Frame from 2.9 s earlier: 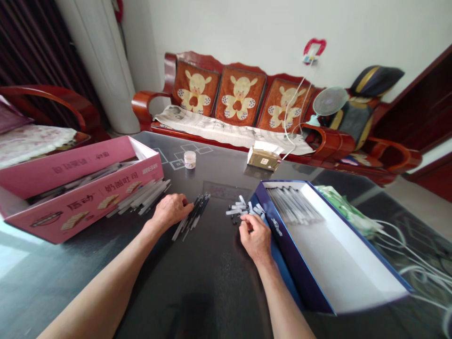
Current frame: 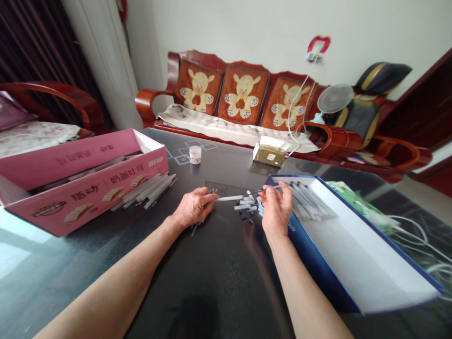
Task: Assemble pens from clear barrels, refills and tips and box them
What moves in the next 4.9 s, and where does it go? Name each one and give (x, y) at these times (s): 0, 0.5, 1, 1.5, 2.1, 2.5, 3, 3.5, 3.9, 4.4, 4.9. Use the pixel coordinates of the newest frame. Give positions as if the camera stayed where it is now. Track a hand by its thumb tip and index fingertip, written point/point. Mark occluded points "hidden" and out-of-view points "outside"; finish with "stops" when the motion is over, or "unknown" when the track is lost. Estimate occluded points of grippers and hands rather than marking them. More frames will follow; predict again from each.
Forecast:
clear pen barrel: (223, 199) (225, 197) (207, 201) (207, 201) (208, 206) (208, 207) (207, 207) (209, 206) (209, 206) (210, 206) (213, 204)
left hand: (211, 201)/(218, 196) (215, 202)/(225, 193) (217, 203)/(230, 193) (221, 203)/(229, 192) (226, 209)/(228, 206) (226, 210)/(228, 207) (225, 209)/(225, 210) (226, 210)/(226, 210) (226, 212)/(226, 212) (226, 212)/(225, 213) (226, 211)/(228, 207)
right hand: (269, 188)/(280, 182) (252, 191)/(250, 187) (249, 198)/(245, 193) (250, 213)/(246, 213) (236, 205)/(235, 201) (233, 206)/(231, 202) (230, 208)/(229, 203) (234, 203)/(230, 212) stops

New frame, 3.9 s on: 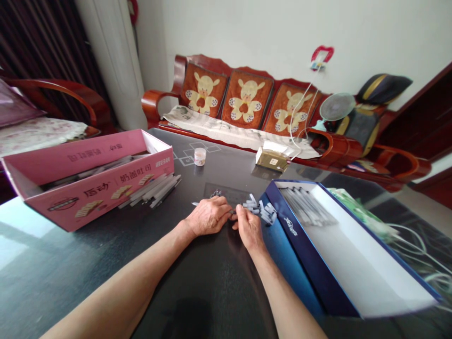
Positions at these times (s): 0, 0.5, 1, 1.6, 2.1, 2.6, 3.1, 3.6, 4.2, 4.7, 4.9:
clear pen barrel: (214, 207) (214, 207) (217, 206) (225, 196) (217, 188) (218, 195) (215, 190) (218, 192) (224, 205) stops
translucent pen cap: hidden hidden hidden hidden hidden hidden (258, 213) (244, 207) (239, 207) stops
left hand: (230, 214)/(230, 214) (230, 214)/(229, 215) (230, 213)/(232, 209) (228, 198)/(228, 196) (216, 194)/(221, 189) (215, 197)/(217, 194) (215, 193)/(215, 189) (218, 196)/(219, 192) (228, 209)/(232, 203) (229, 210)/(231, 206) (228, 210)/(228, 211)
right hand: (238, 206)/(233, 217) (237, 207)/(233, 217) (235, 207)/(231, 214) (224, 210)/(214, 220) (262, 207)/(257, 207) (254, 224)/(246, 219) (254, 209)/(251, 205) (242, 205)/(238, 203) (245, 204)/(247, 202) (240, 206)/(241, 200) (240, 207)/(240, 204)

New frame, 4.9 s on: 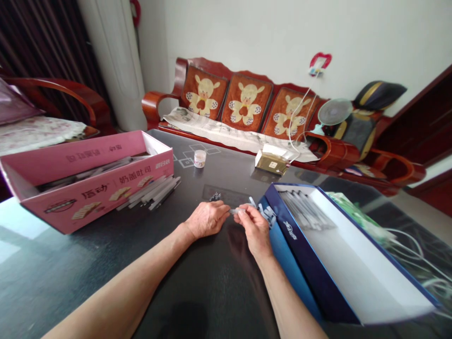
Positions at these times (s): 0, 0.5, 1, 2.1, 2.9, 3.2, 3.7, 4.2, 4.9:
left hand: (228, 214)/(228, 214) (228, 214)/(227, 214) (229, 212)/(234, 207) (191, 190)/(195, 182) (183, 194)/(180, 184) (186, 197)/(180, 186) (186, 197)/(181, 185) (190, 198)/(188, 198) (199, 204)/(193, 207)
right hand: (240, 211)/(240, 207) (239, 211)/(240, 209) (238, 216)/(235, 215) (286, 207)/(282, 205) (227, 229)/(221, 222) stops

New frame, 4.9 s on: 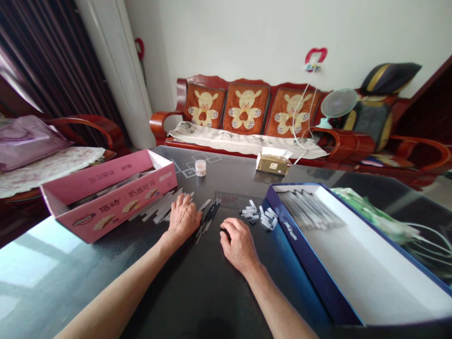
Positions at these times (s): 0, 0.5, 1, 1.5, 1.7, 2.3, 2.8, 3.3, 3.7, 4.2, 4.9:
clear pen barrel: (203, 206) (225, 207) (203, 194) (191, 191) (192, 190) (183, 186) (208, 207) (208, 211) (211, 213) (205, 212) (211, 211)
thin black pen refill: hidden hidden hidden hidden hidden (194, 210) (240, 203) (252, 207) (242, 210) (234, 210) hidden
left hand: (200, 211)/(195, 214) (223, 210)/(222, 205) (206, 199)/(207, 190) (194, 194)/(196, 188) (192, 191)/(194, 187) (185, 188)/(186, 183) (222, 209)/(227, 202) (226, 212)/(229, 204) (229, 215)/(232, 210) (227, 213)/(228, 211) (225, 212)/(233, 206)
right hand: (224, 232)/(220, 228) (233, 226)/(232, 210) (224, 232)/(216, 226) (219, 224)/(213, 219) (204, 212)/(200, 213) (201, 207)/(197, 208) (239, 214)/(239, 205) (247, 207)/(249, 204) (238, 212)/(238, 210) (254, 206)/(255, 204) (239, 214)/(236, 208)

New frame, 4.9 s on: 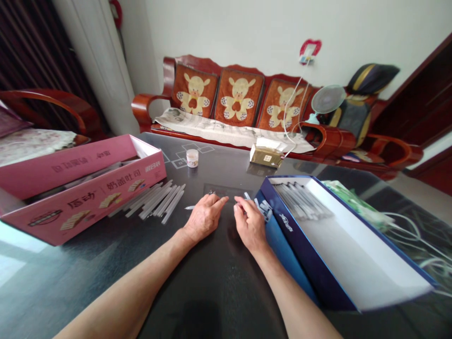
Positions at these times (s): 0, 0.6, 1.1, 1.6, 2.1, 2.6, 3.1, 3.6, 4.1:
clear pen barrel: (206, 204) (206, 204) (212, 204) (213, 205) (212, 206) (213, 204) (214, 203) (215, 203) (224, 193)
left hand: (221, 206)/(229, 199) (222, 206)/(229, 200) (227, 207)/(234, 200) (229, 206)/(234, 201) (229, 208)/(232, 206) (229, 206)/(233, 204) (230, 207)/(234, 207) (231, 209)/(234, 208) (225, 192)/(222, 204)
right hand: (236, 207)/(233, 201) (236, 206)/(237, 203) (240, 204)/(240, 199) (238, 204)/(238, 201) (236, 206)/(235, 202) (235, 207)/(234, 202) (239, 203)/(235, 208) (236, 204)/(233, 211) (243, 201)/(237, 206)

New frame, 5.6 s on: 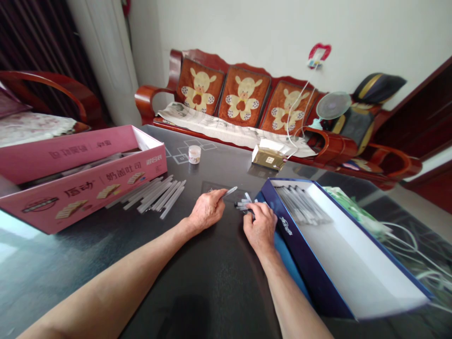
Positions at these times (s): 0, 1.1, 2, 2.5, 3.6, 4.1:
clear pen barrel: (227, 193) (230, 198) (226, 206) (225, 207) (232, 208) (323, 201)
translucent pen cap: hidden (251, 206) (241, 205) (238, 206) (244, 211) hidden
left hand: (221, 200)/(230, 193) (226, 202)/(232, 197) (230, 208)/(229, 209) (230, 209)/(225, 210) (233, 210)/(236, 200) (221, 198)/(229, 183)
right hand: (250, 214)/(245, 206) (249, 206)/(246, 200) (245, 206)/(244, 200) (244, 205)/(242, 202) (245, 211)/(240, 209) (337, 208)/(331, 209)

